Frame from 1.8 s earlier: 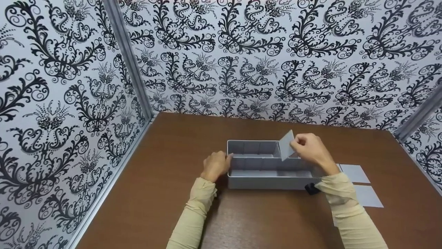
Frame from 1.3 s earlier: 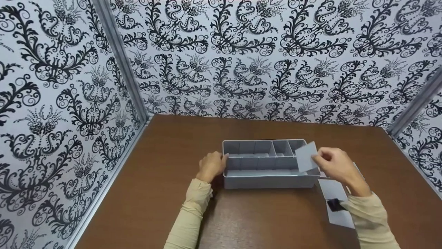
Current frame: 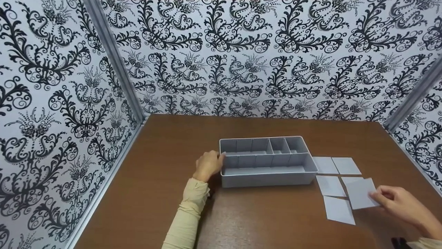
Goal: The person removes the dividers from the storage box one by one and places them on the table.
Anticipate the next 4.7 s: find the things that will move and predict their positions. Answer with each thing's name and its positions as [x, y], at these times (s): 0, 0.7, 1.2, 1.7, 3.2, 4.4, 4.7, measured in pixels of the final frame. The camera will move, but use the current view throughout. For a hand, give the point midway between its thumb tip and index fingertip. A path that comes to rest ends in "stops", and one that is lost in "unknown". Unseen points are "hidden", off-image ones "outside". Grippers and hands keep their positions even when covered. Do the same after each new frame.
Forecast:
small grey square divider: [361, 194] [373, 210] [371, 213] stops
right hand: [378, 200] [388, 216] [388, 221] [388, 224] [320, 170] [276, 153] [275, 154]

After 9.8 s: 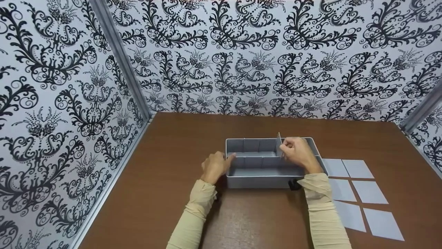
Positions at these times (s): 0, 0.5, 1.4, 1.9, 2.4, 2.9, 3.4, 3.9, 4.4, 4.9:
small grey square divider: [279, 144] [281, 142] [280, 140] [280, 139] [286, 131] [309, 136] [345, 155] [391, 177] [402, 192] [401, 194]
right hand: [284, 151] [287, 146] [288, 144] [288, 143] [297, 138] [322, 143] [360, 162] [410, 185] [422, 200] [423, 203]

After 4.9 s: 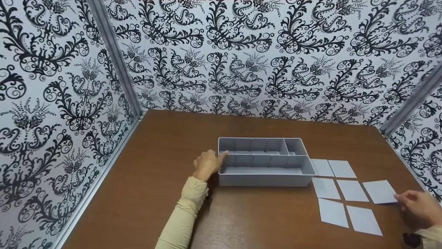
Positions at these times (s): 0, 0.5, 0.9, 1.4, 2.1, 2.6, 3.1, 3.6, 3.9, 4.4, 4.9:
small grey square divider: [285, 147] [285, 147] [285, 147] [285, 147] [284, 146] [284, 146] [283, 146] [285, 145] [286, 142] [290, 136] [301, 139]
left hand: [224, 157] [223, 157] [223, 158] [237, 164] [236, 170] stops
right hand: [400, 200] [395, 191] [361, 171] [330, 155] [292, 149] [290, 151] [290, 152] [292, 149] [291, 145] [296, 137] [309, 139]

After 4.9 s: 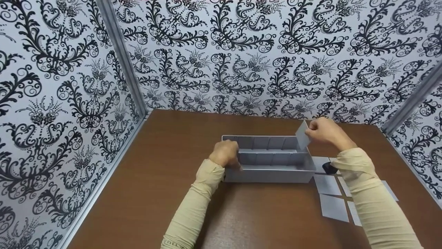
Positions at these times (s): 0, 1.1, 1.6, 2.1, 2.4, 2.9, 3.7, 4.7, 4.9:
small grey square divider: [303, 136] [374, 172] [386, 197] [396, 216] stops
right hand: [311, 136] [384, 176] unknown

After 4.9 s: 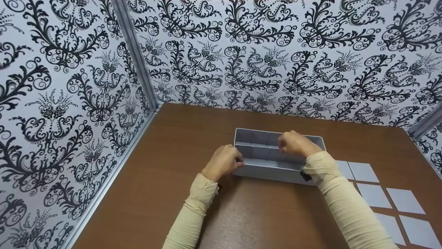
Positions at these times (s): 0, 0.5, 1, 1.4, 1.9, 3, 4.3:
right hand: [284, 152] [284, 152] [286, 151] [286, 149] [287, 146] [297, 144] unknown

